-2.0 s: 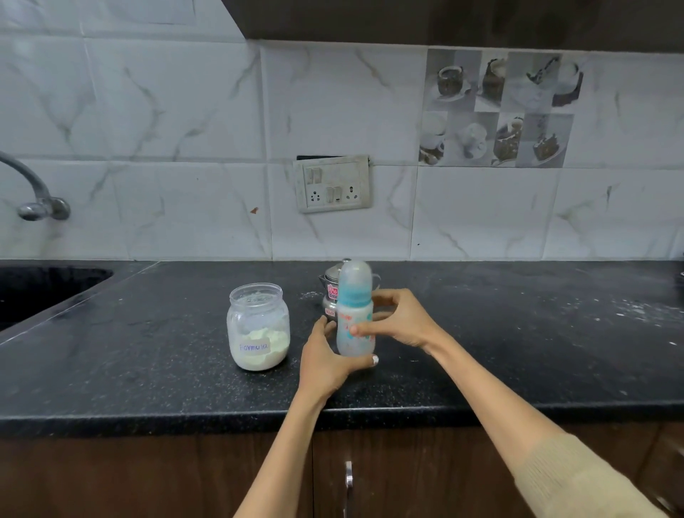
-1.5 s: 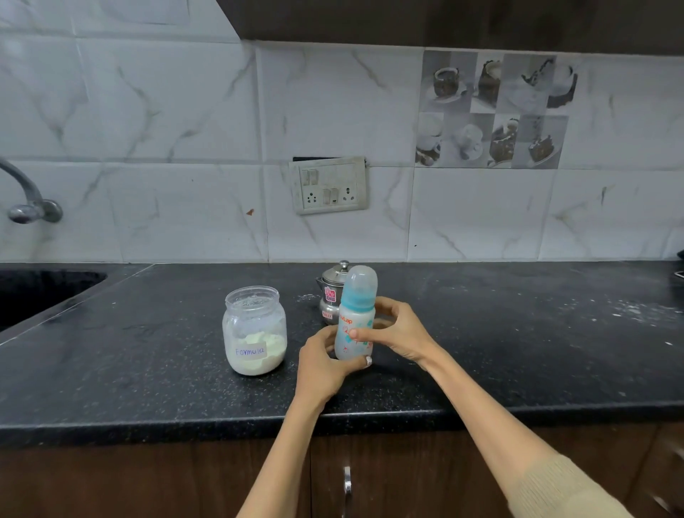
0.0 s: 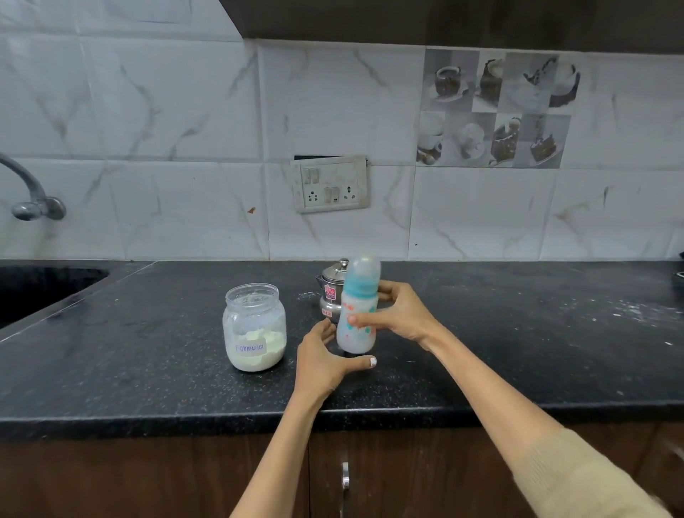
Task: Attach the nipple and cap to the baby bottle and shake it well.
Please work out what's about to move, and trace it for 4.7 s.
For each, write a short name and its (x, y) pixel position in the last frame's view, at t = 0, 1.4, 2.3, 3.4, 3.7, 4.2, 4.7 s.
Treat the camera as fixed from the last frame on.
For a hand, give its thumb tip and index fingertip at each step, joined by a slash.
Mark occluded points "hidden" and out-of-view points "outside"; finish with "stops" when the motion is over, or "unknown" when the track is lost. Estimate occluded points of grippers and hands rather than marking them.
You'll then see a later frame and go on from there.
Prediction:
baby bottle with teal collar and clear cap: (359, 305) (350, 297) (341, 262) (357, 322) (356, 321) (397, 302) (405, 288)
left hand: (377, 364)/(331, 316) (368, 321)/(356, 298) (356, 286)/(343, 265) (372, 344)/(362, 315) (364, 350)/(357, 319) (376, 373)/(353, 328) (374, 374)/(357, 329)
right hand: (352, 317)/(355, 287) (390, 325)/(393, 308) (387, 326)/(391, 310) (362, 337)/(365, 315) (343, 342)/(355, 318) (389, 317)/(396, 299) (397, 306)/(406, 291)

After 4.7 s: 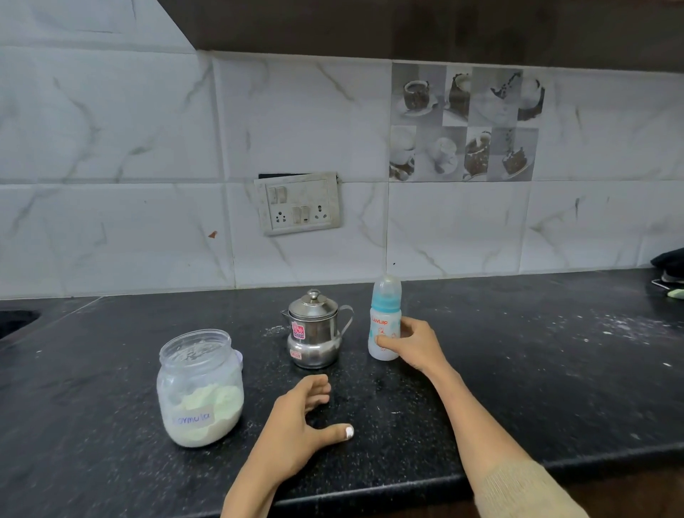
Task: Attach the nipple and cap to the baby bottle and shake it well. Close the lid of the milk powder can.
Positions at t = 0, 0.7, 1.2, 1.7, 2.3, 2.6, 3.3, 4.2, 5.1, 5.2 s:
lavender jar lid: hidden hidden hidden hidden (236, 311) (213, 319) (179, 353) (186, 353) stops
left hand: (353, 432)/(330, 374) (336, 406)/(302, 356) (257, 415)/(122, 395) (246, 418)/(143, 379) (239, 412)/(163, 387) (236, 417)/(177, 393) (232, 422)/(169, 401) (231, 416)/(170, 400) stops
right hand: (377, 341)/(386, 321) (323, 387)/(351, 351) (264, 389)/(283, 367) (221, 371)/(236, 346) (224, 341)/(239, 283) (227, 348)/(190, 289) (172, 389)/(148, 339) (132, 323)/(222, 334) (120, 364)/(201, 332) (114, 344)/(208, 329)

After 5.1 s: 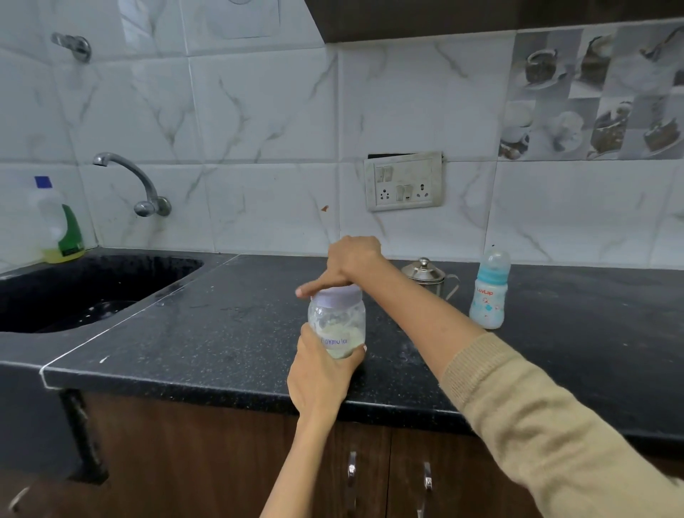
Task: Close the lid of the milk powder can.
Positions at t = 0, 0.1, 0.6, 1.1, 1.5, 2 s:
clear milk powder jar: (337, 324) (337, 323) (337, 323) (337, 324) (335, 324) (335, 296)
lavender jar lid: (337, 294) (336, 292) (335, 291) (336, 291) (334, 290) (336, 268)
left hand: (364, 343)/(317, 322) (363, 343)/(318, 322) (363, 341)/(315, 321) (349, 349)/(287, 316) (309, 333)/(318, 317) (315, 304)/(320, 295)
right hand: (295, 292)/(346, 277) (292, 278)/(351, 276) (323, 306)/(355, 278) (346, 346)/(371, 308) (352, 348)/(358, 317) (349, 312)/(353, 291)

